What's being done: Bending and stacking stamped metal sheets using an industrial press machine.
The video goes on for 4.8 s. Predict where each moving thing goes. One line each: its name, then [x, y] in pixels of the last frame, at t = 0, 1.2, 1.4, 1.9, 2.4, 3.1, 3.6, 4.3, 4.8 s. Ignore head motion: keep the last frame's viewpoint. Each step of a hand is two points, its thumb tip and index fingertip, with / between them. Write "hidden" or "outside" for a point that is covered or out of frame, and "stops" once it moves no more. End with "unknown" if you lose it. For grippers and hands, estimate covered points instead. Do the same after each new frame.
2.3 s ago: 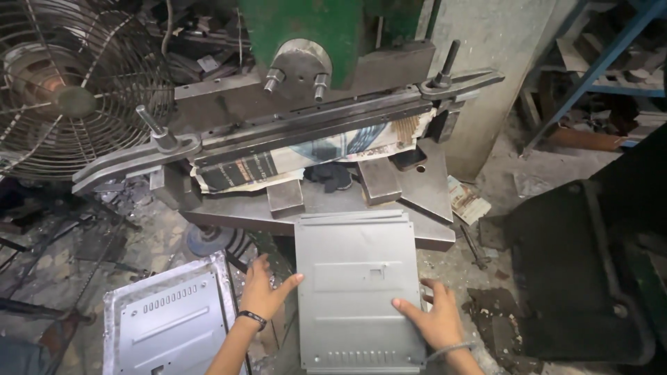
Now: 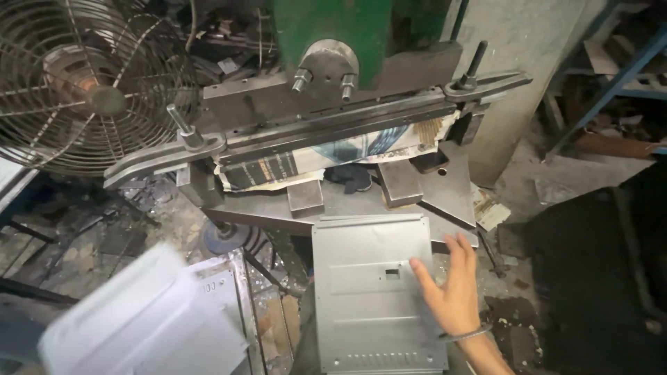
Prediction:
stamped metal sheet: hidden [368, 181] [367, 182] [361, 223] [289, 271] [370, 219] [372, 179] stops
right hand: [410, 267]/[452, 237] [411, 159]/[413, 169] [410, 164]/[412, 171] [408, 211]/[404, 219] [428, 197]/[402, 204] [413, 206]/[402, 206] [416, 161]/[410, 168] [413, 161]/[409, 168] [420, 167]/[418, 171]

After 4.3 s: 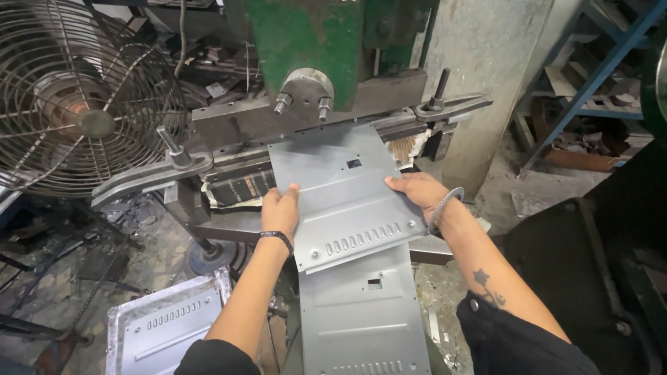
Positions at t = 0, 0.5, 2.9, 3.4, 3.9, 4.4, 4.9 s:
stamped metal sheet: [345, 196] [345, 197] [355, 311] stops
stamped metal sheet: [169, 335] [169, 335] hidden hidden [193, 295] [314, 196] [330, 193]
right hand: [386, 180]/[383, 186] [393, 185]/[392, 189] [471, 290]/[461, 289] [465, 283]/[455, 284] [395, 251]/[379, 256] [395, 188]/[391, 194] [396, 185]/[399, 191]

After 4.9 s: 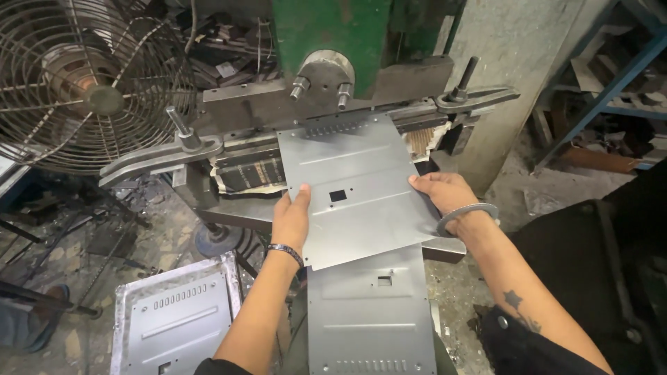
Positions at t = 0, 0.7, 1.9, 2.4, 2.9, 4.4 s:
stamped metal sheet: [356, 189] [357, 189] [337, 226] [353, 188] [354, 190] [367, 302]
left hand: [304, 186]/[310, 186] [305, 187]/[309, 186] [319, 197]/[277, 169] [303, 172]/[308, 177] [303, 174]/[308, 175] [324, 285]/[316, 278]
right hand: [412, 178]/[414, 185] [411, 177]/[412, 182] [386, 222]/[375, 221] [403, 177]/[393, 185] [403, 177]/[395, 187] [401, 309]/[421, 297]

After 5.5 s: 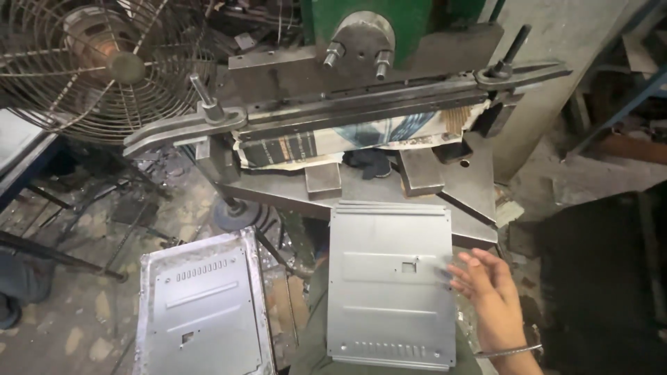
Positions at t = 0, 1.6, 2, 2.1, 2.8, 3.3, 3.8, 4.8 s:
stamped metal sheet: [202, 316] [186, 318] [213, 321] [228, 306] [326, 208] [389, 168] [392, 167] [342, 227]
right hand: [477, 261]/[474, 251] [435, 262]/[430, 253] [432, 262]/[426, 253] [433, 261]/[426, 252] [427, 193]/[399, 203] [440, 150]/[439, 155] [440, 149]/[439, 155] [498, 178]/[469, 177]

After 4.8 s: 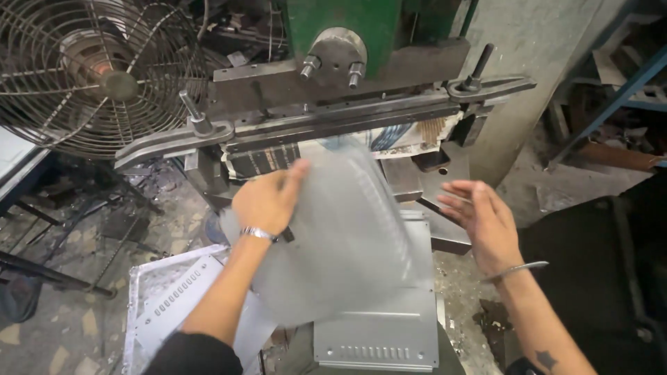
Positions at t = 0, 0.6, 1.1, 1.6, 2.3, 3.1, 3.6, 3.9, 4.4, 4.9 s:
stamped metal sheet: [323, 234] [346, 204] [364, 183] [366, 182] [360, 178] [369, 297] stops
stamped metal sheet: [182, 302] [182, 302] [182, 302] [182, 302] [182, 302] [182, 302] [227, 271] [259, 249] [329, 200] [370, 172]
left hand: [310, 168]/[296, 191] [314, 189]/[273, 163] [313, 171]/[313, 183] [313, 167]/[314, 175] [315, 173]/[315, 168] [310, 266]/[282, 231] unknown
right hand: [472, 187]/[447, 187] [399, 203]/[391, 204] [414, 174]/[405, 179] [414, 172]/[406, 177] [411, 176]/[405, 175] [456, 285]/[465, 291] [462, 269]/[465, 274] [440, 260]/[441, 266] [405, 178]/[377, 196] [418, 162]/[412, 167]

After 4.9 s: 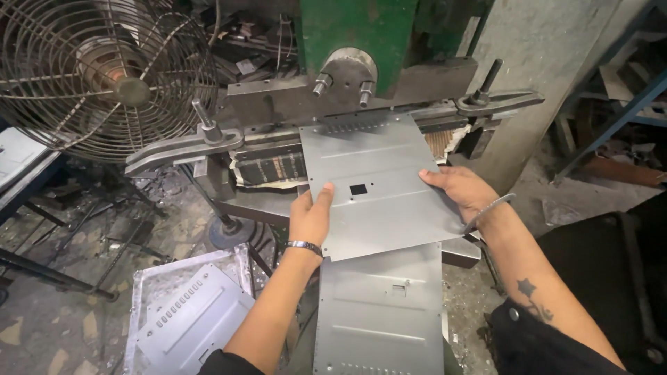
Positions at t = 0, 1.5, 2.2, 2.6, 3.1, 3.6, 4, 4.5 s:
stamped metal sheet: [379, 185] [346, 244] [354, 244] [371, 184] [372, 184] [366, 185] [377, 267] [379, 302]
left hand: [329, 185]/[338, 188] [277, 177]/[281, 211] [334, 206]/[305, 168] [318, 171]/[324, 171] [317, 168]/[322, 170] [321, 176]/[323, 174] [325, 242]/[295, 227] [336, 248]/[327, 257]
right hand: [422, 173]/[417, 178] [421, 273]/[403, 280] [398, 229]/[390, 229] [419, 166]/[413, 175] [419, 166]/[413, 175] [418, 173]/[414, 176] [420, 264]/[456, 244] [426, 269]/[429, 270]

